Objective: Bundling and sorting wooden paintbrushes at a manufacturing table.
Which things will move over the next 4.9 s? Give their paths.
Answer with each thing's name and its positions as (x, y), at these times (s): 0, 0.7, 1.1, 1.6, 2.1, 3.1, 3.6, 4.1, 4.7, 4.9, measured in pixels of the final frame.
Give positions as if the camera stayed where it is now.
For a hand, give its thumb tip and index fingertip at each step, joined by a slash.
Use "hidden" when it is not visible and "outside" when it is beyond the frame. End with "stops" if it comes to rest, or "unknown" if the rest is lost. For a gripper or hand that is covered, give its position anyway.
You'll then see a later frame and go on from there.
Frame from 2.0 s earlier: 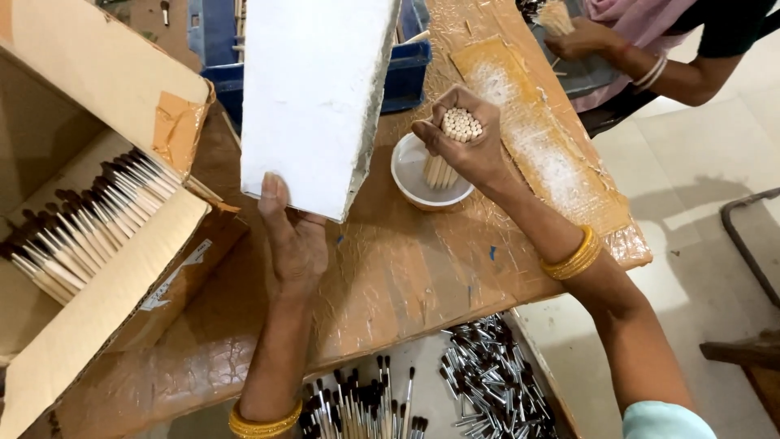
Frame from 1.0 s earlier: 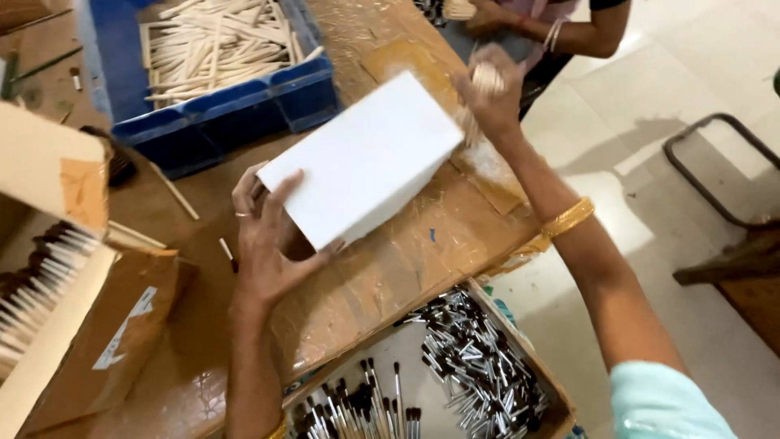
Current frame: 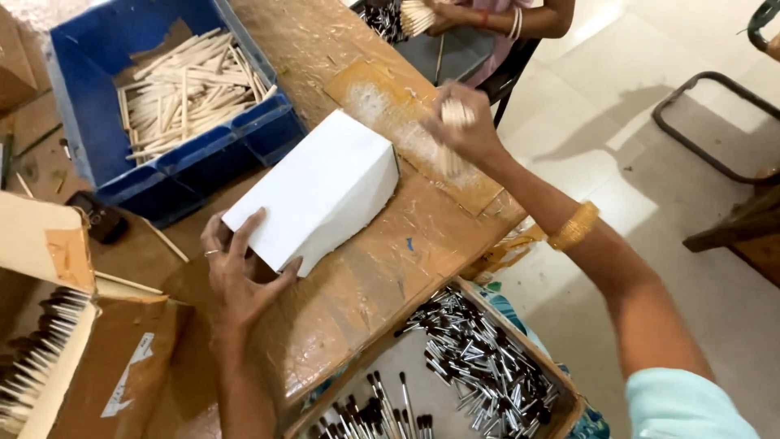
white cardboard box cover: (313, 193) (295, 180) (292, 211) stops
bundle of wooden brush handles: (455, 132) (502, 123) (478, 152) (432, 419) outside outside outside outside outside outside
small dark-bristled paintbrush: hidden hidden hidden hidden hidden (399, 426) (411, 415) (431, 425) outside outside
left hand: (302, 266)/(261, 214) (353, 211)/(364, 181) (438, 407)/(445, 382) outside/(456, 437) outside outside/(399, 424) outside/(412, 423) outside/(407, 435) outside/(405, 438) outside
right hand: (419, 118)/(436, 117) (473, 109)/(488, 114) (453, 129)/(470, 135) outside (410, 395)/(402, 388) (407, 338)/(406, 328) (420, 366)/(414, 369) (414, 390)/(414, 384) (407, 376)/(406, 380) (410, 377)/(409, 381)

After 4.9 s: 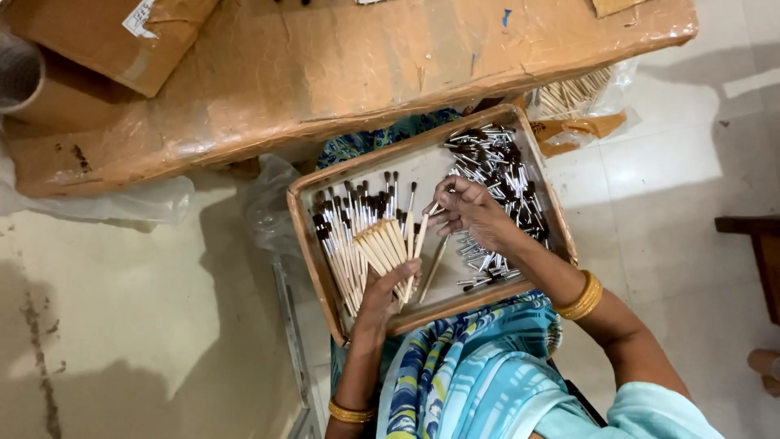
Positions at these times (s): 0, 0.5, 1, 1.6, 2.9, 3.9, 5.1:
bundle of wooden brush handles: (386, 256) (393, 254) (388, 256) (381, 250) (379, 269) (421, 263) (403, 266)
small dark-bristled paintbrush: (422, 232) (423, 244) (438, 260) hidden hidden hidden hidden
left hand: (413, 264)/(412, 253) (415, 264)/(382, 229) (407, 269)/(390, 255) (404, 253)/(406, 244) (407, 273)/(391, 263) (429, 271)/(426, 251) (427, 273)/(424, 261)
right hand: (443, 194)/(439, 199) (444, 207)/(442, 211) (468, 165)/(460, 144) (457, 180)/(456, 173) (481, 170)/(472, 156) (452, 217)/(449, 222) (462, 217)/(456, 217)

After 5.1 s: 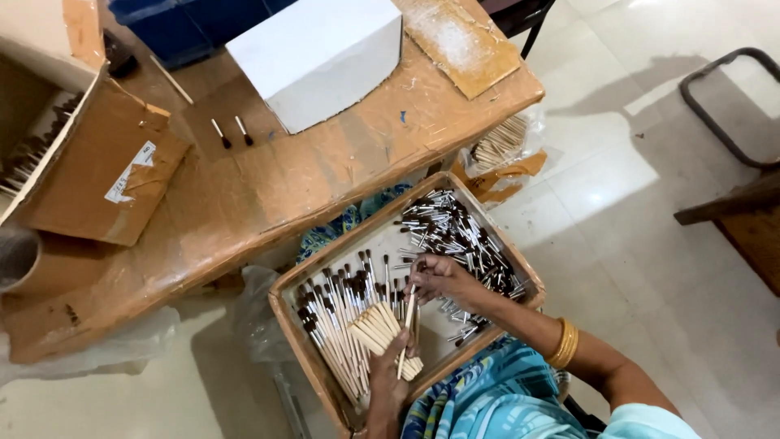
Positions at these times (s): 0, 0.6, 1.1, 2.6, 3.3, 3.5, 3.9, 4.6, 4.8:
bundle of wooden brush handles: (384, 338) (394, 332) (361, 354) (410, 341) (363, 344) (360, 338) (372, 328) (374, 321) (395, 320)
small dark-bristled paintbrush: (408, 317) (416, 303) hidden hidden hidden hidden hidden hidden hidden
small dark-bristled paintbrush: hidden hidden hidden hidden hidden hidden (393, 311) (402, 299) (408, 308)
left hand: (407, 337)/(403, 327) (413, 331)/(389, 320) (384, 348)/(367, 340) (417, 335)/(407, 326) (385, 345)/(376, 336) (387, 337)/(359, 346) (388, 322)/(388, 321) (399, 313)/(390, 304) (400, 323)/(392, 311)
right hand: (418, 276)/(413, 277) (417, 280)/(416, 282) (413, 263)/(406, 253) (419, 283)/(420, 283) (382, 271)/(399, 251) (399, 253)/(397, 244) (403, 263)/(399, 265) (408, 267)/(408, 271) (399, 266)/(400, 270)

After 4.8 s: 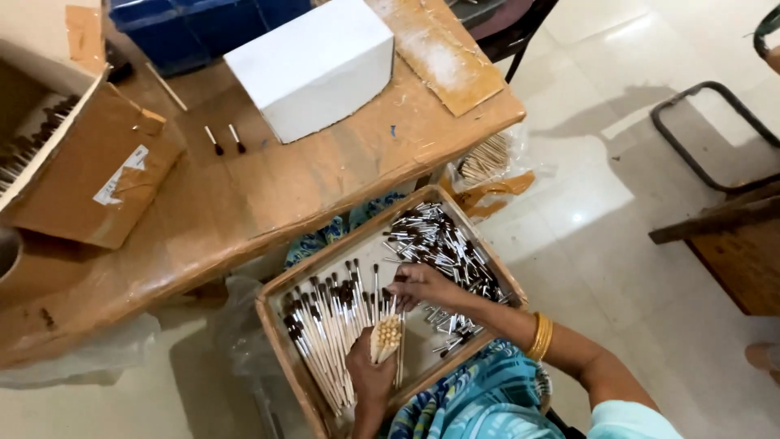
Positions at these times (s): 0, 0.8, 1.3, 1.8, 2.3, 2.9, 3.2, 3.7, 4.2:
bundle of wooden brush handles: (386, 339) (350, 363) (358, 372) (346, 364) (374, 365) (341, 379) (347, 349) (386, 357) (339, 364)
left hand: (392, 343)/(383, 330) (375, 357)/(365, 350) (376, 371)/(356, 363) (366, 357)/(364, 348) (389, 363)/(376, 348) (363, 378)/(354, 373) (365, 349)/(374, 345) (393, 352)/(380, 342) (363, 355)/(349, 351)
right hand: (392, 284)/(393, 288) (403, 258)/(394, 244) (411, 273)/(405, 263) (373, 282)/(376, 277) (385, 314)/(388, 320) (401, 254)/(392, 241) (389, 282)/(387, 283) (382, 303)/(378, 296) (398, 247)/(384, 233)

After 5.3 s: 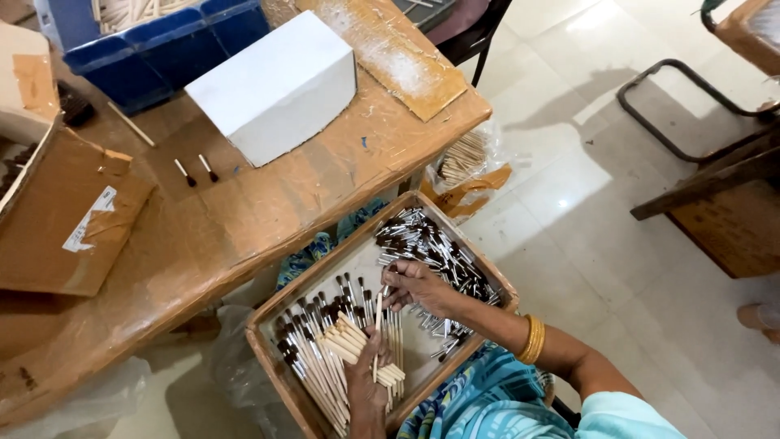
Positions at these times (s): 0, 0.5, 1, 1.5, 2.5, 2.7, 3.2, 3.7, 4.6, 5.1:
bundle of wooden brush handles: (358, 349) (375, 347) (347, 380) (327, 375) (363, 368) (346, 387) (345, 367) (376, 367) (358, 363) (349, 367)
small dark-bristled paintbrush: hidden hidden hidden hidden hidden hidden (366, 342) (385, 338) hidden hidden
left hand: (377, 337)/(374, 328) (385, 343)/(378, 336) (369, 372)/(352, 375) (351, 362)/(343, 361) (369, 367)/(355, 358) (362, 377)/(364, 374) (364, 357)/(361, 345) (388, 364)/(384, 359) (368, 356)/(342, 360) (369, 358)/(374, 359)
right hand: (389, 275)/(386, 282) (388, 290)/(389, 297) (397, 264)/(397, 264) (403, 261)/(392, 250) (372, 304)/(378, 301) (379, 268)/(372, 262) (368, 292)/(367, 297) (381, 314)/(383, 320) (364, 295)/(362, 299) (374, 301)/(371, 305)

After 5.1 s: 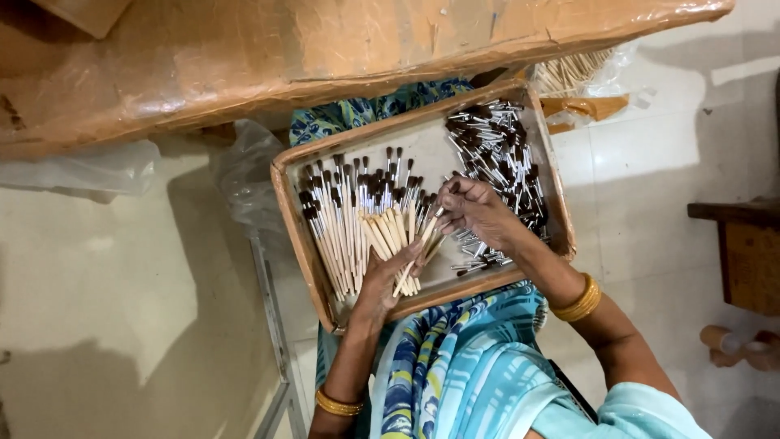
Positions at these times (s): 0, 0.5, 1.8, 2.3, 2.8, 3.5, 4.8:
bundle of wooden brush handles: (392, 246) (395, 243) (348, 250) (358, 241) (404, 235) (372, 252) (399, 234)
left hand: (418, 249)/(419, 251) (427, 246)/(428, 243) (368, 245)/(340, 238) (385, 239)/(389, 235) (443, 224)/(440, 217) (395, 255)/(395, 248) (420, 239)/(425, 227)
right hand: (449, 196)/(442, 199) (444, 210)/(441, 212) (463, 96)/(493, 46) (533, 49)/(529, 47) (451, 189)/(437, 206) (441, 161)/(458, 156) (468, 184)/(464, 192)

